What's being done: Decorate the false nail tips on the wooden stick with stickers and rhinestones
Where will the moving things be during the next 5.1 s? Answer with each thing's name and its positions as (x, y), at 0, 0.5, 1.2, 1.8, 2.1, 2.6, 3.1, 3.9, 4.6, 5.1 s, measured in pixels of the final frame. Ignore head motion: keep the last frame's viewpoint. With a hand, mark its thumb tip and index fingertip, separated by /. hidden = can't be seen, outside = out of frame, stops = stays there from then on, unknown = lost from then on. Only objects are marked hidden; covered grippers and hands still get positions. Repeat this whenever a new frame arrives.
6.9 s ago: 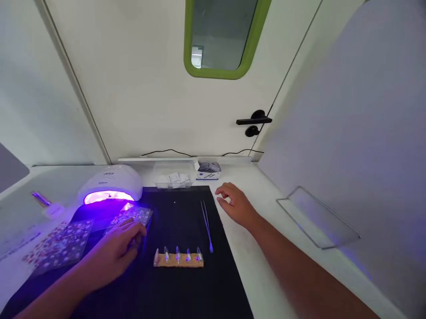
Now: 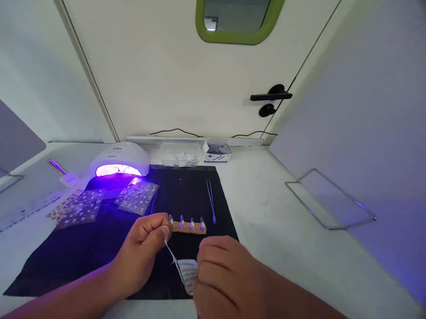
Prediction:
white alcohol pad packet: (189, 275) (218, 186) (204, 199) (192, 225) (192, 227) (194, 226) (190, 234) (190, 247) (200, 205) hidden
torn white packet strip: (173, 257) (151, 200) hidden hidden hidden hidden hidden hidden hidden hidden
left hand: (170, 228)/(158, 248) (161, 175)/(152, 188) (181, 202)/(186, 189) (177, 229)/(182, 206) (180, 230)/(187, 221) (174, 230)/(189, 227) (177, 242)/(187, 241) (174, 238)/(180, 253) (141, 199)/(146, 202) (141, 195)/(144, 190)
right hand: (197, 280)/(196, 296) (229, 177)/(227, 188) (216, 194)/(211, 201) (204, 220)/(197, 221) (202, 221)/(196, 223) (200, 219)/(195, 224) (195, 224)/(193, 231) (188, 225)/(196, 235) (206, 193)/(214, 205) (190, 138)/(194, 135)

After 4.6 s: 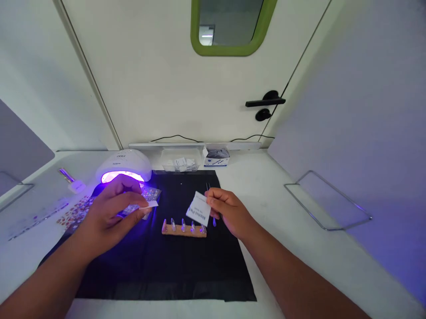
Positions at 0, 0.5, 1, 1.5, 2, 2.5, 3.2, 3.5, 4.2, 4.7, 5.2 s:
small white alcohol wipe: (151, 204) (147, 202) (145, 223) (154, 238) (150, 259) (152, 218) (178, 211) (177, 216) (174, 217) (177, 218) (169, 215)
wooden stick with false nail tips: (184, 230) (184, 230) (184, 230) (181, 227) (173, 237) (170, 241) (169, 243) stops
left hand: (144, 204)/(148, 207) (144, 201)/(147, 195) (146, 221)/(145, 225) (155, 235)/(154, 242) (149, 260)/(152, 262) (151, 216)/(152, 218) (175, 210)/(176, 211) (175, 213)/(177, 217) (172, 212)/(172, 218) (176, 213)/(177, 218) (169, 211)/(169, 216)
right hand: (204, 198)/(212, 209) (190, 145)/(194, 142) (211, 220)/(212, 219) (199, 230)/(203, 231) (188, 218)/(189, 220) (178, 221)/(178, 217) (174, 220)/(181, 223) (175, 218)/(181, 224) (172, 219)/(177, 221) stops

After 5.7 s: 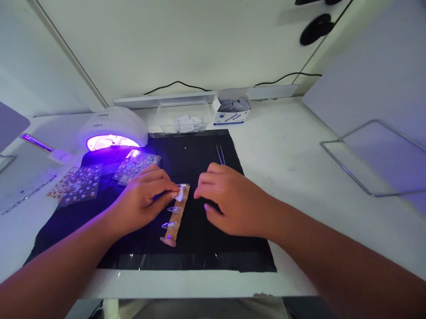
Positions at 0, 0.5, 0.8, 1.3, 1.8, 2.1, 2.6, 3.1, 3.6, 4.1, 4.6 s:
small white alcohol wipe: (179, 194) (182, 196) (183, 197) (177, 195) (181, 195) (178, 193) (166, 195) (160, 208) (175, 209) (171, 210) (177, 210)
left hand: (174, 190)/(178, 194) (179, 192)/(181, 198) (181, 194)/(182, 200) (175, 190)/(177, 196) (181, 191)/(183, 196) (176, 190)/(177, 196) (163, 188)/(165, 196) (158, 201)/(162, 205) (173, 204)/(176, 210) (166, 206)/(168, 211) (175, 207)/(175, 213)
right hand: (205, 203)/(197, 202) (200, 235)/(182, 209) (199, 236)/(180, 205) (202, 231)/(180, 202) (203, 231)/(183, 203) (202, 232)/(180, 201) (208, 234)/(185, 202) (198, 243)/(180, 212) (186, 253)/(175, 216) (186, 250)/(174, 214) (185, 251)/(177, 216)

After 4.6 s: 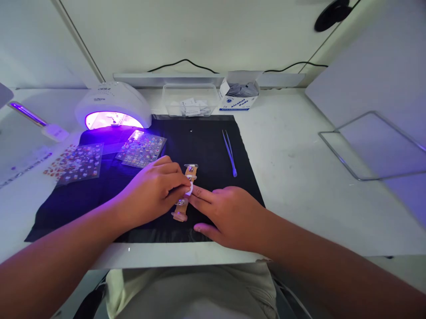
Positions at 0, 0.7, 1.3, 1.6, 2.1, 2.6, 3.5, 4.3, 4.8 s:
small white alcohol wipe: (190, 189) (181, 199) (187, 200) (180, 201) (185, 200) (172, 202) (182, 214) (175, 213) (158, 168)
left hand: (188, 185)/(187, 192) (179, 195)/(182, 203) (186, 201)/(184, 208) (178, 199)/(175, 208) (185, 200)/(184, 208) (173, 197)/(174, 206) (180, 213)/(179, 222) (175, 212)/(173, 221) (153, 167)/(159, 166)
right hand: (195, 228)/(186, 197) (206, 230)/(190, 206) (196, 239)/(181, 209) (196, 237)/(179, 208) (195, 237)/(180, 208) (200, 234)/(181, 208) (197, 249)/(176, 219) (197, 250)/(176, 219) (212, 245)/(199, 227)

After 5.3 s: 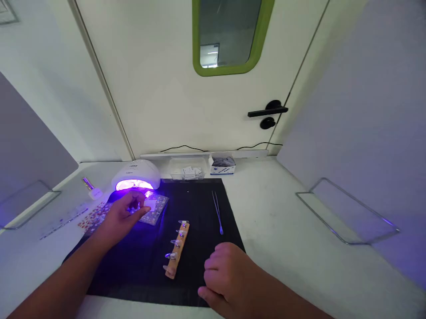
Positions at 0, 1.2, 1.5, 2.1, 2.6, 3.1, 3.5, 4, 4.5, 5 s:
small white alcohol wipe: (149, 205) (179, 160) hidden hidden hidden hidden hidden hidden hidden hidden
colorful nail sticker sheet: (154, 210) (154, 210) (154, 210) (139, 209) (142, 208) (134, 214) (131, 210) (112, 208) (99, 202) (97, 215)
left hand: (146, 205)/(142, 206) (183, 159)/(181, 154) (143, 155)/(141, 149) (136, 205)/(139, 196) (141, 206)/(143, 197) (126, 214)/(141, 193) (125, 206)/(135, 185) (112, 187)/(113, 175) (100, 189)/(107, 179) (103, 206)/(102, 206)
right hand: (202, 287)/(218, 295) (201, 260)/(216, 267) (200, 255)/(218, 265) (201, 241)/(220, 251) (200, 241)/(219, 249) (199, 242)/(217, 249) (198, 241)/(216, 247) (198, 244)/(217, 252) stops

